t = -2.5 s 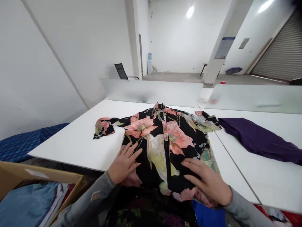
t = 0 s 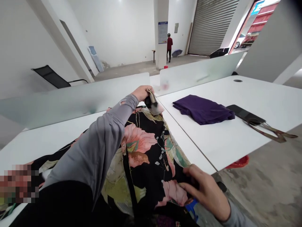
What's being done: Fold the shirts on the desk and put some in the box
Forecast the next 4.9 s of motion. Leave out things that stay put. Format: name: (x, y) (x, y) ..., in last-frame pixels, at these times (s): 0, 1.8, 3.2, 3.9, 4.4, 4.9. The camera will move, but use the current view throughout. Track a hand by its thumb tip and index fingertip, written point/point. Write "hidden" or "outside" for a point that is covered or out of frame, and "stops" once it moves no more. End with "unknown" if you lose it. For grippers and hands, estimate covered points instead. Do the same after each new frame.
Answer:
black floral shirt: (132, 158) (126, 160) (127, 148) (118, 149) (97, 166) (110, 159)
right hand: (182, 178)/(184, 172) (159, 162)/(152, 149) (140, 123)/(139, 122) (120, 133)/(118, 128) (48, 129)/(51, 123) (88, 81)/(87, 76)

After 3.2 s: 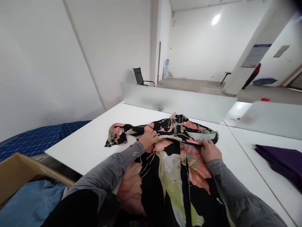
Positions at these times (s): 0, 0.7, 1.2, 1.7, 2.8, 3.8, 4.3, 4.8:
black floral shirt: (182, 163) (180, 159) (179, 167) (185, 167) hidden (182, 166) (183, 170) (184, 178)
left hand: (154, 139)/(158, 138) (114, 123)/(113, 127) (152, 121)/(151, 123) (122, 189)/(122, 195) (150, 178)/(156, 177) (156, 129)/(156, 127) (162, 169)/(163, 154) (125, 218)/(137, 201)
right hand: (204, 147)/(200, 145) (179, 144)/(177, 138) (158, 119)/(158, 115) (193, 97)/(195, 93) unknown

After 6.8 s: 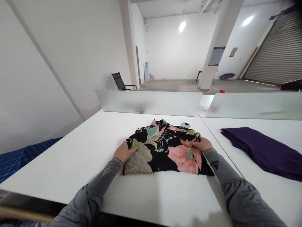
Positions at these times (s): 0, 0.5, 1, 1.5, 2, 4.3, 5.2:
black floral shirt: (165, 150) (158, 148) (145, 149) (148, 150) (82, 184) hidden hidden
purple button-up shirt: (264, 150) (264, 150) (264, 150) hidden hidden (182, 166) (185, 174)
left hand: (135, 148)/(128, 146) (159, 164)/(160, 151) (132, 171)/(137, 167) (130, 160)/(123, 146) (26, 210)/(39, 192) (134, 173)/(136, 157) (169, 207)/(172, 185)
right hand: (190, 142)/(195, 144) (171, 136)/(174, 134) (144, 156)/(140, 148) (154, 140)/(156, 138) (92, 160)/(95, 160) (186, 183)/(185, 191) (229, 155)/(224, 150)

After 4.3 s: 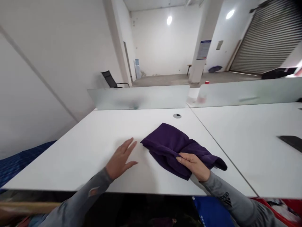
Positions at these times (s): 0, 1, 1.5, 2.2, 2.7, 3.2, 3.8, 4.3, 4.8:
purple button-up shirt: (176, 150) (180, 157) (180, 151) (169, 146) (168, 156) (169, 160) (161, 163) (163, 159) (161, 158)
left hand: (134, 158)/(135, 145) (165, 179)/(167, 163) (152, 153)/(155, 154) (140, 134)/(139, 128) (148, 166)/(151, 163) (151, 145)/(150, 141) (122, 160)/(117, 162) (139, 131)/(144, 129) (122, 123)/(122, 121)
right hand: (177, 158)/(177, 165) (213, 135)/(209, 131) (189, 135)/(185, 137) (207, 151)/(214, 146) (212, 142)/(207, 133) (176, 151)/(176, 139) (184, 144)/(186, 135) (193, 133)/(197, 129) (185, 128)/(192, 125)

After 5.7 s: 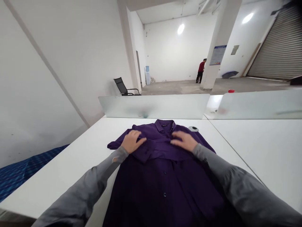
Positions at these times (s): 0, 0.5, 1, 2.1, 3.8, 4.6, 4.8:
purple button-up shirt: (165, 173) (166, 177) (166, 181) (164, 194) (170, 168) (169, 183) (171, 182)

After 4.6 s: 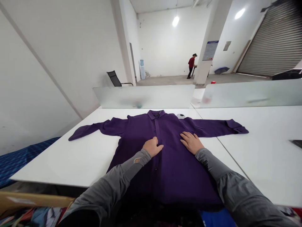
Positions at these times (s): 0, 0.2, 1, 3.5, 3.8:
left hand: (162, 145)/(157, 144) (161, 148)/(159, 146) (162, 138)/(164, 136) (104, 118)/(102, 119) unknown
right hand: (181, 140)/(179, 135) (181, 139)/(179, 135) (180, 141)/(178, 135) (159, 137)/(156, 130) (158, 138)/(154, 131)

